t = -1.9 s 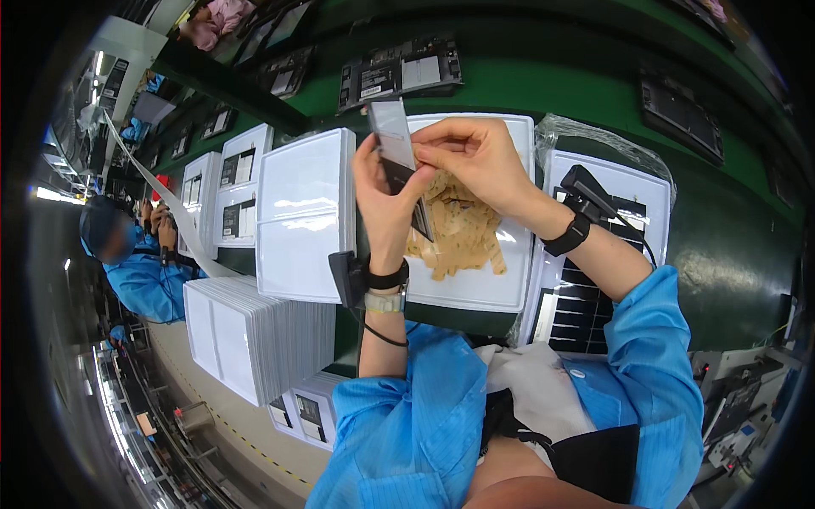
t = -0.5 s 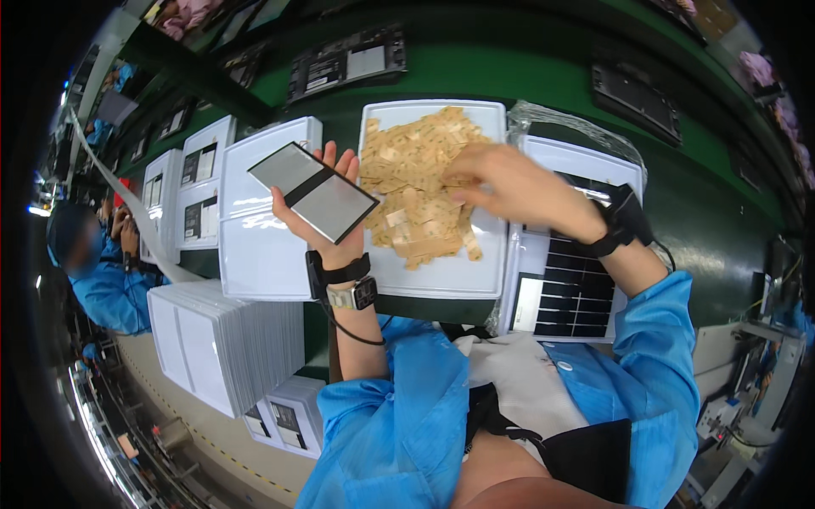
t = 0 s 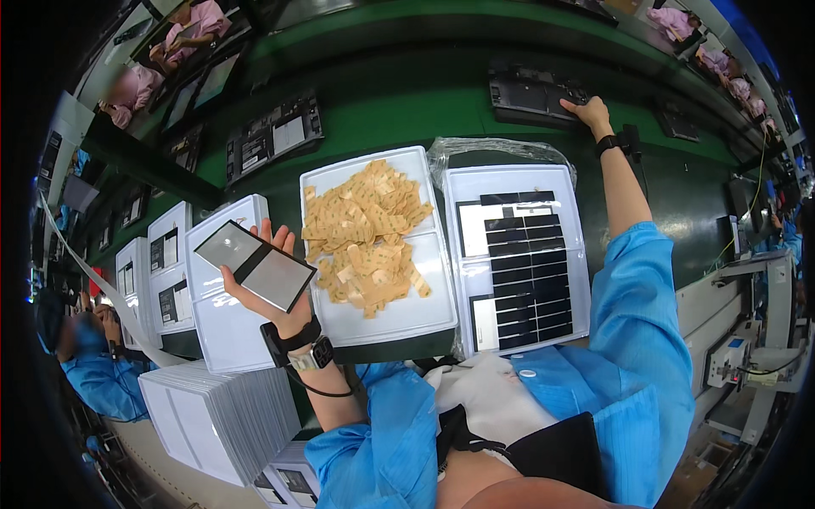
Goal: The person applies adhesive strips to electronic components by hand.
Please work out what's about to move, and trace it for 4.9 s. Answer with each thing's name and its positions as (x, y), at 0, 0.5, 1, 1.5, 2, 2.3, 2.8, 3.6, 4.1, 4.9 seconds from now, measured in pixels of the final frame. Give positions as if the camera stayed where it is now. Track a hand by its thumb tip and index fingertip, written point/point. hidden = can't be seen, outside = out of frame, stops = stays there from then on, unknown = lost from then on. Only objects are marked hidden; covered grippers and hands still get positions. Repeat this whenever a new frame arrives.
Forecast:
flat silver and black battery: (255, 265) (422, 95) (512, 92) (453, 96) (446, 97) (438, 99) (397, 110) (345, 125) stops
black open tablet chassis: (537, 97) (445, 103) (437, 102) (439, 98) (431, 97) (420, 99) (393, 106) (371, 113) (333, 126) (333, 126)
empty white plastic tray: (229, 299) (229, 299) (229, 299) (229, 299) (229, 299) (229, 299) (229, 299) (229, 299) (241, 295) (186, 450)
left hand: (222, 269)/(254, 226) (375, 124)/(350, 89) (432, 123)/(420, 113) (403, 125)/(390, 82) (397, 140)/(384, 88) (393, 141)/(378, 91) (395, 129)/(369, 102) (236, 148)/(245, 150) (205, 312)/(199, 318) (206, 472)/(206, 483)
right hand: (557, 102)/(588, 105) (475, 79)/(499, 68) (532, 96)/(543, 80) (452, 99)/(456, 80) (448, 120)/(451, 84) (445, 133)/(444, 84) (437, 131)/(431, 97) (430, 128)/(423, 100) (449, 89)/(446, 95) (567, 70)/(551, 64)

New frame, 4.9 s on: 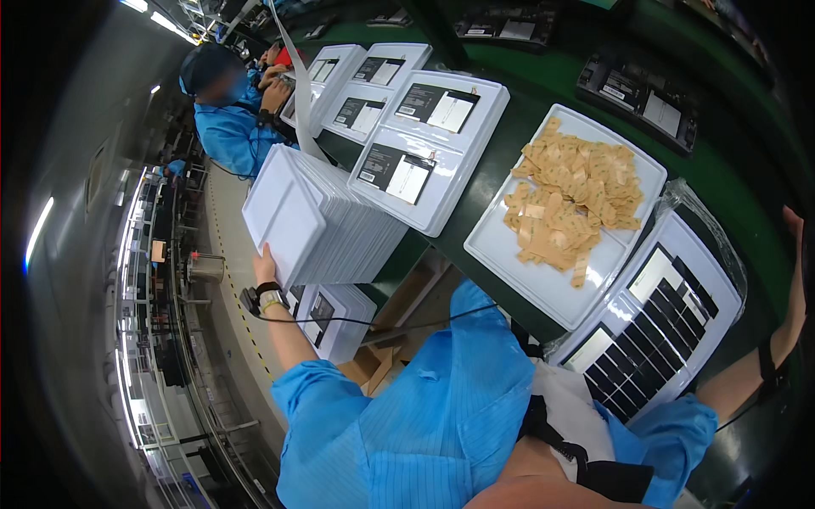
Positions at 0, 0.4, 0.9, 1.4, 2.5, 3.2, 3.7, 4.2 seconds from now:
empty white plastic tray: (283, 214) (304, 202) stops
flat silver and black battery: (396, 173) (396, 173) (421, 170) (535, 185) (564, 204) (524, 174) (489, 154) (439, 156)
left hand: (281, 239)/(272, 245) (290, 227)/(290, 244) (419, 196)/(417, 147) (551, 162)/(533, 125) (575, 178)/(571, 147) (515, 137)/(537, 124) (458, 120)/(502, 114) (412, 129)/(444, 116)
right hand: (805, 238)/(800, 219) (806, 238)/(799, 219) (760, 279)/(757, 288) (612, 202)/(617, 176) (581, 198)/(583, 185) (585, 218)/(585, 205) (599, 233)/(596, 221) unknown

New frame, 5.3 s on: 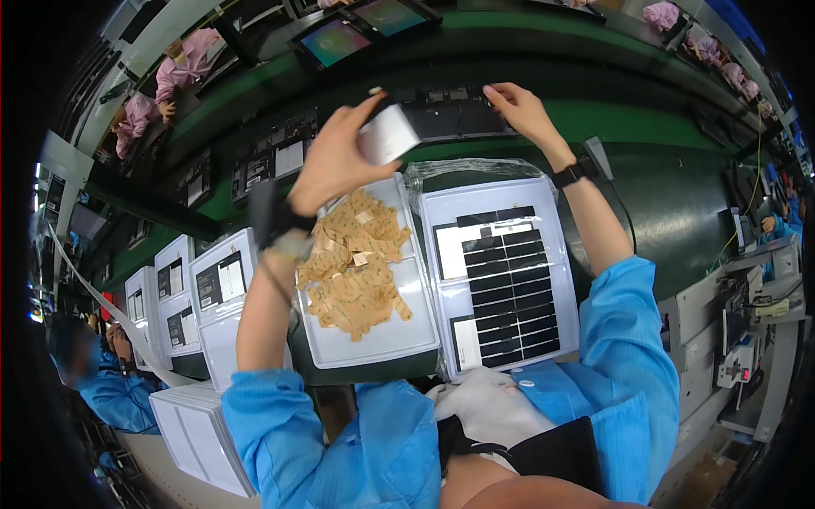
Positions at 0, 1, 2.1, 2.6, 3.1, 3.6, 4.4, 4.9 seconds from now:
flat silver and black battery: (379, 137) (457, 112) (430, 125) (422, 129) (406, 122) (389, 143) stops
black open tablet chassis: (452, 115) (450, 114) (427, 119) (417, 123) (407, 116) (389, 139) stops
sheet of black adhesive strips: (508, 288) (508, 288) (508, 288) (508, 288) (509, 292) (556, 215) (549, 335) (642, 316)
white tray with two batteries: (497, 276) (497, 276) (497, 276) (497, 276) (497, 276) (497, 276) (495, 275) (618, 252)
left hand: (388, 166)/(381, 96) (432, 128)/(418, 92) (410, 153)/(398, 106) (411, 151)/(392, 112) (397, 144)/(380, 111) (474, 315)/(452, 265) (458, 308)/(445, 270) (595, 287)/(586, 240)
right hand: (485, 99)/(490, 93) (487, 111)/(489, 87) (457, 148)/(441, 104) (438, 145)/(436, 111) (531, 248)/(521, 210) (626, 182)/(619, 165) (586, 314)/(584, 309) (686, 293)/(682, 290)

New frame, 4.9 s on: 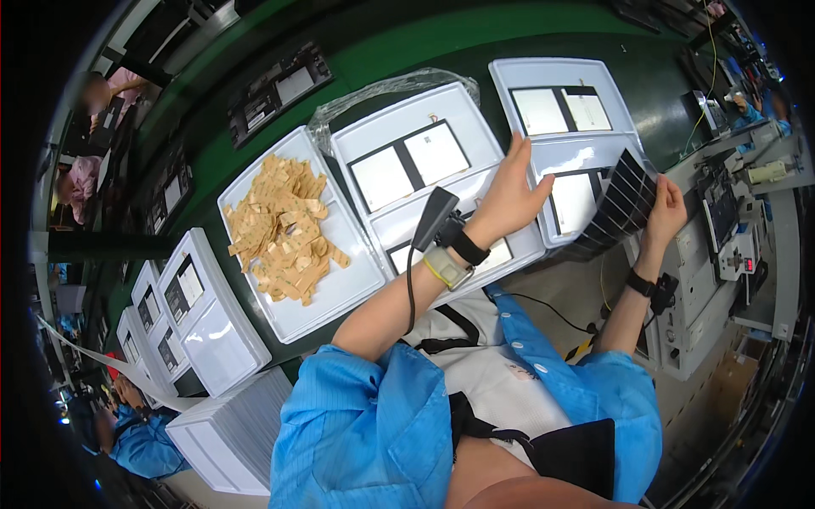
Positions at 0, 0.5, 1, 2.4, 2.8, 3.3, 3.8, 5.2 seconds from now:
sheet of black adhesive strips: (618, 210) (566, 173) (490, 232) (461, 247) (463, 246) (463, 245) (467, 225) (443, 325)
white tray with two batteries: (569, 143) (554, 123) stops
black adhesive strip: hidden hidden (464, 141) (429, 134) stops
black adhesive strip: hidden hidden hidden hidden hidden hidden (449, 176) (476, 225)
left hand: (545, 180)/(522, 132) (538, 159)/(546, 110) (441, 170)/(432, 163) (437, 182)/(412, 144) (439, 182)/(416, 138) (440, 180)/(407, 144) (420, 189)/(402, 150) (447, 252)/(443, 242)
right hand: (661, 178)/(656, 176) (588, 118)/(586, 111) (478, 158)/(466, 130) (444, 123)/(438, 102) (441, 126)/(441, 104) (437, 138)/(424, 115) (456, 164)/(446, 131) (492, 209)/(486, 175)

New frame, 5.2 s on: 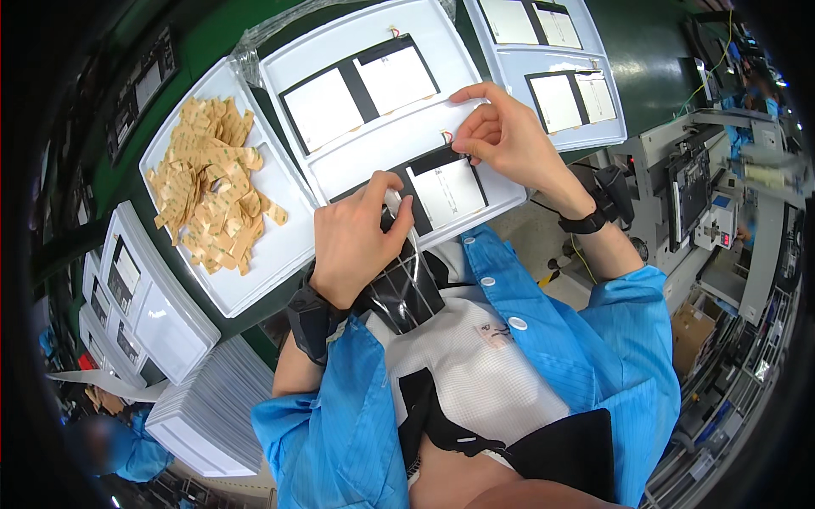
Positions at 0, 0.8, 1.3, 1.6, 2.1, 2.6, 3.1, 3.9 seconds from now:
sheet of black adhesive strips: (401, 280) (403, 287) (364, 278) (354, 296) (395, 247) (396, 164) (370, 149) (401, 183)
white tray with two batteries: (388, 127) (388, 127) (393, 124) (391, 135) (542, 71) (545, 61) (548, 52) (548, 52)
black adhesive strip: (437, 159) (438, 155) (583, 89) stops
black adhesive strip: hidden hidden hidden hidden hidden hidden (425, 85) (401, 58)
left hand: (403, 200)/(397, 188) (401, 204)/(408, 167) (328, 191)/(312, 208) (310, 207)/(297, 231) (391, 124)/(384, 138) (343, 104)/(344, 96) (288, 125)/(282, 137) (384, 126)/(359, 116)
right hand: (460, 146)/(453, 104) (450, 175)/(441, 142) (494, 127)/(503, 117) (505, 133)/(514, 129) (629, 91)/(629, 84) (604, 70)/(609, 61) (426, 98)/(431, 48) (438, 54)/(437, 19)

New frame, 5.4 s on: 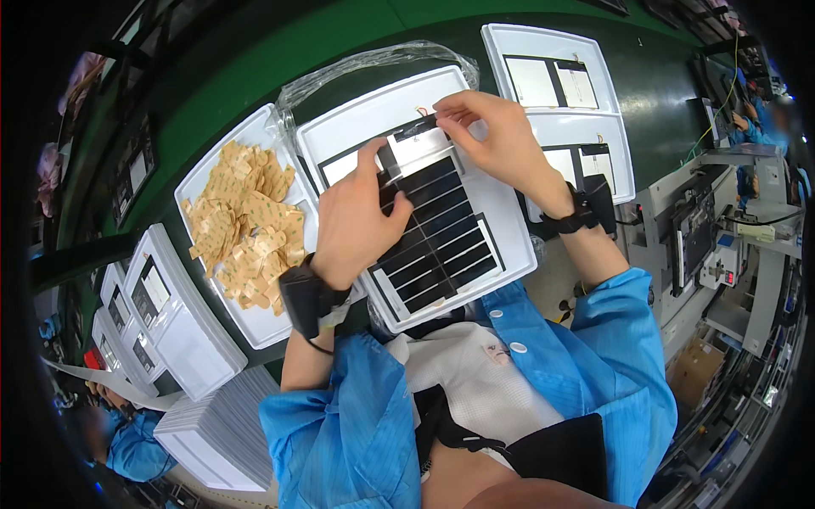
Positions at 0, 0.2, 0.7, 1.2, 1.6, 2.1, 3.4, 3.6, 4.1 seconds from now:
sheet of black adhesive strips: (430, 232) (423, 236) (436, 241) (413, 255) (392, 348) (411, 350) (387, 342) (388, 337) (373, 320)
white tray with two batteries: (414, 195) (414, 195) (414, 195) (414, 195) (414, 195) (414, 195) (420, 198) (427, 181) (569, 110)
black adhesive strip: hidden (366, 191) (372, 225) (398, 171) (469, 233) stops
left hand: (404, 186)/(385, 146) (388, 198)/(369, 158) (400, 211)/(368, 162) (370, 221)/(358, 214) (392, 273)/(385, 265) (435, 269)/(433, 252) (368, 261)/(349, 266) (368, 257)/(349, 260) (345, 259)/(344, 247)
right hand: (440, 136)/(430, 108) (429, 178)/(421, 133) (402, 205)/(389, 159) (443, 153)/(439, 113) (483, 216)/(470, 186) (475, 212)/(466, 186) (515, 188)/(524, 186) (523, 180)/(532, 165) (636, 123)/(636, 114)

